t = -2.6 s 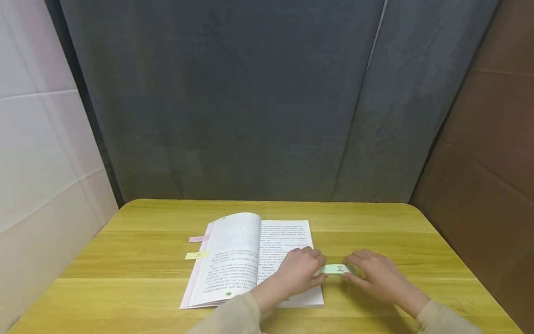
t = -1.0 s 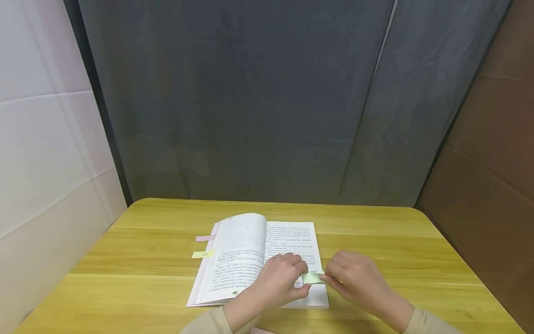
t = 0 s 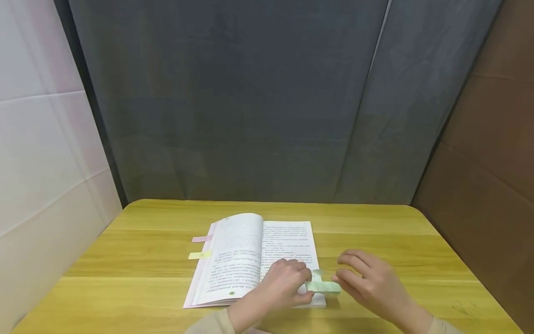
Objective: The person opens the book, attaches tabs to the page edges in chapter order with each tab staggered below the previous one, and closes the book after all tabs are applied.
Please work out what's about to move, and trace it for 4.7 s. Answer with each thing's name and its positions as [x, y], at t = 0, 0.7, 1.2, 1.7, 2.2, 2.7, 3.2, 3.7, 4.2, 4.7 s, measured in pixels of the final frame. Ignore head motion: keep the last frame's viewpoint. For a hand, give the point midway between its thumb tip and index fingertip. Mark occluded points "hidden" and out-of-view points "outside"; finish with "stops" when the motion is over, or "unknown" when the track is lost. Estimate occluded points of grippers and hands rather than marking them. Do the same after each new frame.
green sticky tab pad: [323, 288] [363, 326] [371, 331] [368, 333] [362, 332] stops
single green sticky tab: [325, 273] [347, 256] [353, 251] [351, 249] [335, 249] [328, 260] [324, 269] [325, 272] stops
left hand: [297, 286] [335, 321] [344, 333] [339, 330] [300, 290] [285, 271] [294, 277] [307, 286] stops
right hand: [324, 275] [347, 257] [352, 253] [350, 252] [334, 248] [321, 257] [317, 264] [316, 266] [323, 267] [326, 267]

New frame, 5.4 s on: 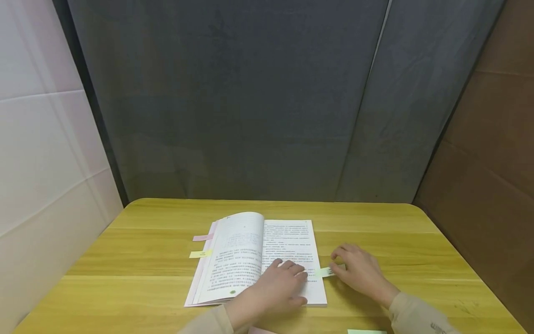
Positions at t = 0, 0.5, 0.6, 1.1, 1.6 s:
left hand: [293, 285] [236, 281] [229, 285] [213, 286] unknown
right hand: [318, 262] [303, 275] [302, 280] [300, 288] unknown

